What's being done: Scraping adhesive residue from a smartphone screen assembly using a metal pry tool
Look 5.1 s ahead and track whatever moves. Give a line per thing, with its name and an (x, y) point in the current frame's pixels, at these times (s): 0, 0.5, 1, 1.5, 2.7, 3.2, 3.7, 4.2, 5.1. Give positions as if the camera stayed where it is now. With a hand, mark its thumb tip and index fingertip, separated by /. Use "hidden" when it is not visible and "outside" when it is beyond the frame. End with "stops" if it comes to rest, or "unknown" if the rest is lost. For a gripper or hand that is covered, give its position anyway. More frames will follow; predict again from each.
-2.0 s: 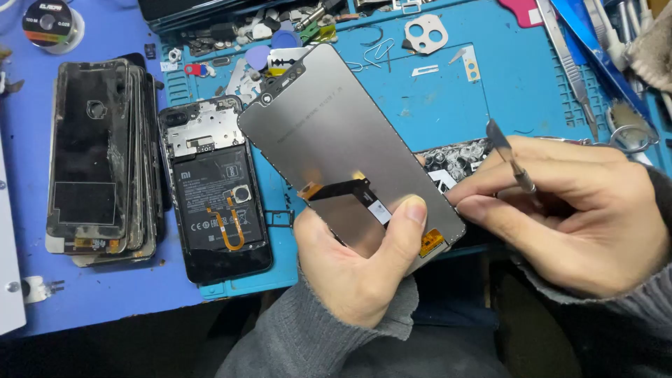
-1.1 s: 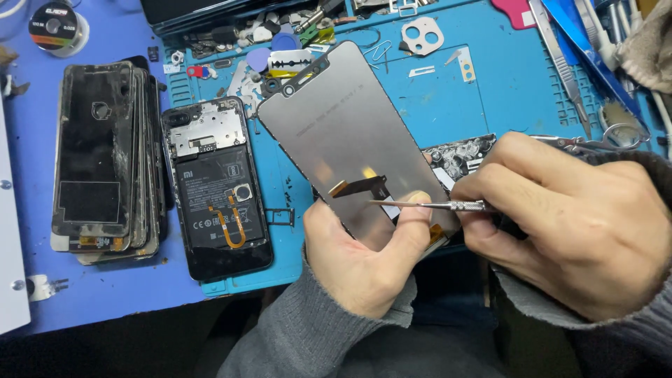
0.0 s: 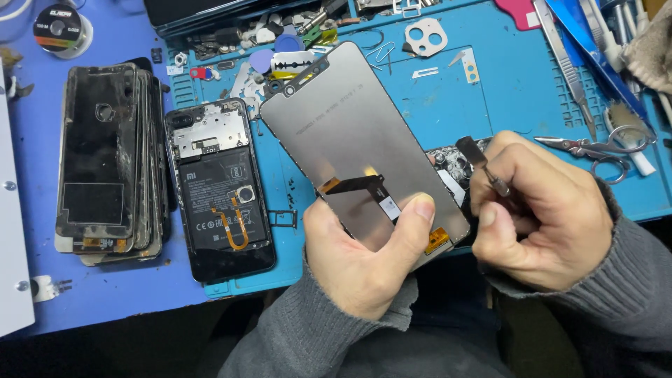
smartphone screen assembly: (363, 160) (361, 161) (363, 160) (353, 163) (359, 161) (362, 162) (365, 164) (363, 163) (344, 159)
metal pry tool: (506, 193) (527, 189) (521, 193) (587, 164) (519, 212) (528, 188) (520, 192) (510, 193) (573, 194)
left hand: (424, 200)/(418, 194) (422, 200)/(412, 197) (425, 202)/(413, 191) (412, 197)/(402, 175) (424, 203)/(415, 222) (421, 204)/(415, 202) (428, 208)/(419, 204) (423, 206)/(413, 195) (391, 193)/(398, 164)
right hand: (487, 198)/(495, 212) (466, 205)/(453, 184) (467, 197)/(477, 204) (549, 155)/(555, 183) (468, 203)/(467, 210) (460, 197)/(460, 186) (464, 198)/(466, 202) (485, 186)/(478, 188) (487, 196)/(513, 197)

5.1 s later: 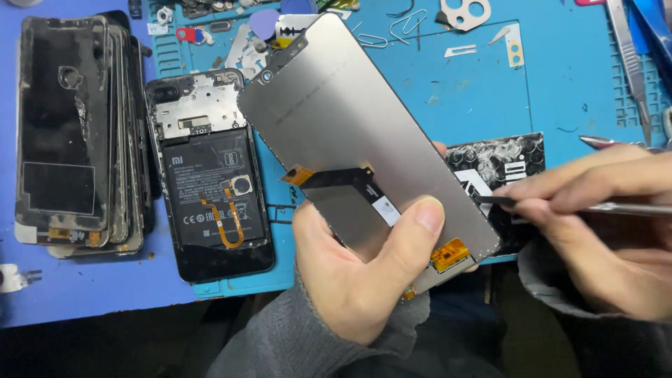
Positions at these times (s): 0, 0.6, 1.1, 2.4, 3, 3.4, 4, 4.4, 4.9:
smartphone screen assembly: (368, 158) (368, 151) (370, 151) (372, 152) (377, 157) (373, 154) (373, 160) (375, 158) (386, 165)
metal pry tool: (635, 210) (633, 241) (623, 249) (612, 270) (608, 289) (612, 288) (602, 290) (603, 292) (606, 300)
left hand: (429, 207)/(434, 167) (441, 207)/(437, 197) (445, 208)/(441, 207) (446, 206)/(442, 198) (450, 207)/(448, 202) (445, 207)/(440, 203) (450, 208)/(447, 205) (449, 207)/(445, 218) (466, 223)/(471, 221)
right hand: (523, 203)/(557, 207) (587, 224)/(591, 210) (580, 231)/(518, 234) (561, 249)/(502, 251) (559, 265)/(494, 219) (559, 269)/(498, 220) (548, 258)/(496, 227) (550, 262)/(498, 235) (537, 254)/(489, 224)

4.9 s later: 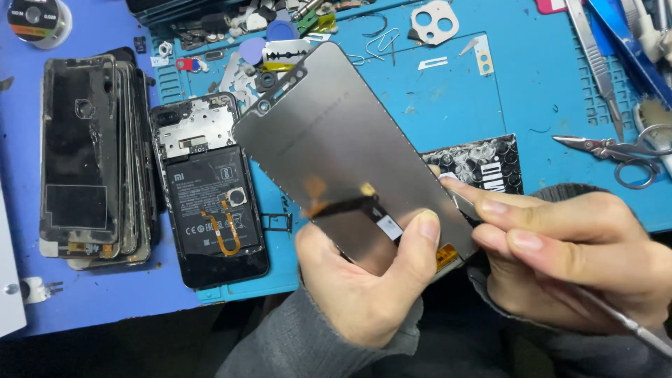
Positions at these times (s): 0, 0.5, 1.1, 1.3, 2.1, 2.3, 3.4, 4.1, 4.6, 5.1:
smartphone screen assembly: (356, 170) (342, 167) (342, 170) (341, 169) (345, 168) (345, 166) (368, 165) (372, 164) (373, 162) (364, 168)
metal pry tool: (578, 290) (575, 284) (569, 287) (572, 281) (574, 276) (647, 219) (535, 203) (501, 206) (505, 203) (549, 183)
left hand: (429, 218)/(436, 217) (413, 208)/(411, 212) (409, 209)/(411, 216) (411, 210)/(407, 210) (412, 210)/(411, 210) (409, 208)/(409, 198) (440, 218)/(429, 233) (439, 219)/(441, 210) (442, 218)/(441, 213) (424, 215)/(416, 187)
right hand: (514, 248)/(468, 222) (523, 255)/(474, 213) (513, 281)/(502, 232) (515, 254)/(466, 212) (523, 258)/(481, 222) (589, 208)/(557, 212) (481, 205)/(475, 198) (479, 208)/(483, 200) (483, 205)/(483, 204) (534, 190)/(531, 215)

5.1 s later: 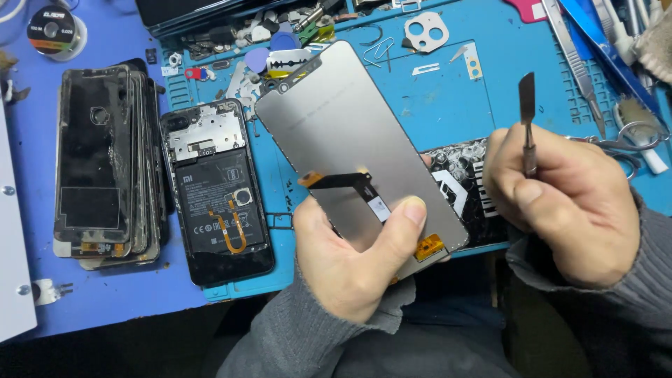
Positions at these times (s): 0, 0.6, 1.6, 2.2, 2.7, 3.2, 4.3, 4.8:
smartphone screen assembly: (360, 163) (355, 163) (371, 181) (371, 190) (364, 186) (362, 178) (371, 192) (378, 198)
metal pry tool: (530, 173) (576, 131) (525, 205) (617, 207) (579, 171) (574, 209) (564, 233) (585, 253)
left hand: (416, 204)/(409, 180) (404, 200)/(405, 165) (394, 201)/(398, 195) (388, 192)/(382, 178) (380, 185)/(377, 155) (384, 184)/(371, 167) (397, 194)/(383, 178) (392, 190)/(366, 171)
right hand: (516, 179)/(516, 204) (501, 161)/(531, 87) (470, 232)/(484, 243) (655, 206)/(600, 172) (522, 167)/(551, 159) (550, 184)/(501, 188) (514, 229)/(466, 205) (490, 228)/(511, 222)

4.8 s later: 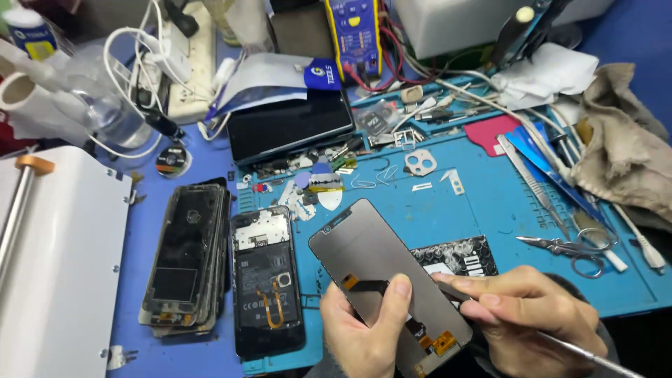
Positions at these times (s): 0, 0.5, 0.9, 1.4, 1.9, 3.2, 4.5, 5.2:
metal pry tool: (530, 330) (546, 342) (541, 348) (548, 343) (537, 343) (534, 335) (547, 299) (556, 316)
left hand: (399, 279)/(379, 263) (399, 284)/(385, 262) (394, 282)/(385, 264) (397, 283)/(383, 261) (397, 285)/(383, 263) (403, 282)/(392, 265) stops
right hand: (466, 310)/(478, 305) (464, 307)/(486, 314) (468, 318)/(485, 322) (472, 310)/(495, 318) (459, 306)/(480, 312) (461, 306)/(479, 318) (499, 278)/(501, 294) (503, 283)/(501, 302)

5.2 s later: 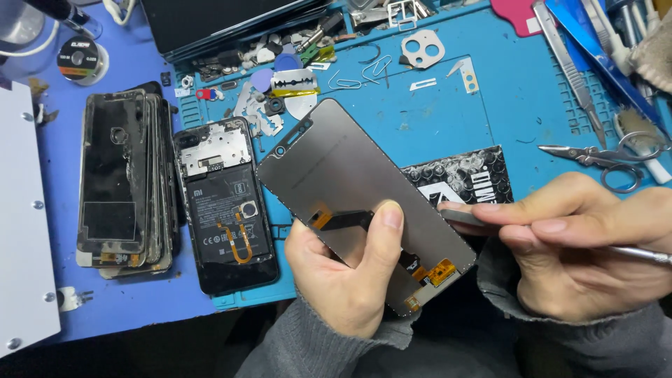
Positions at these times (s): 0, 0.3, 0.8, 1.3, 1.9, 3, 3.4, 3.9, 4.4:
metal pry tool: (583, 244) (577, 256) (574, 250) (578, 267) (583, 271) (564, 290) (568, 296) (559, 285) (566, 283)
right hand: (517, 205)/(512, 228) (499, 242)/(515, 236) (492, 221)/(503, 228) (494, 233)/(514, 244) (506, 262)/(452, 232) (512, 271)/(463, 231) (520, 279)/(472, 245) (501, 259)/(452, 229) (506, 274)/(480, 257)

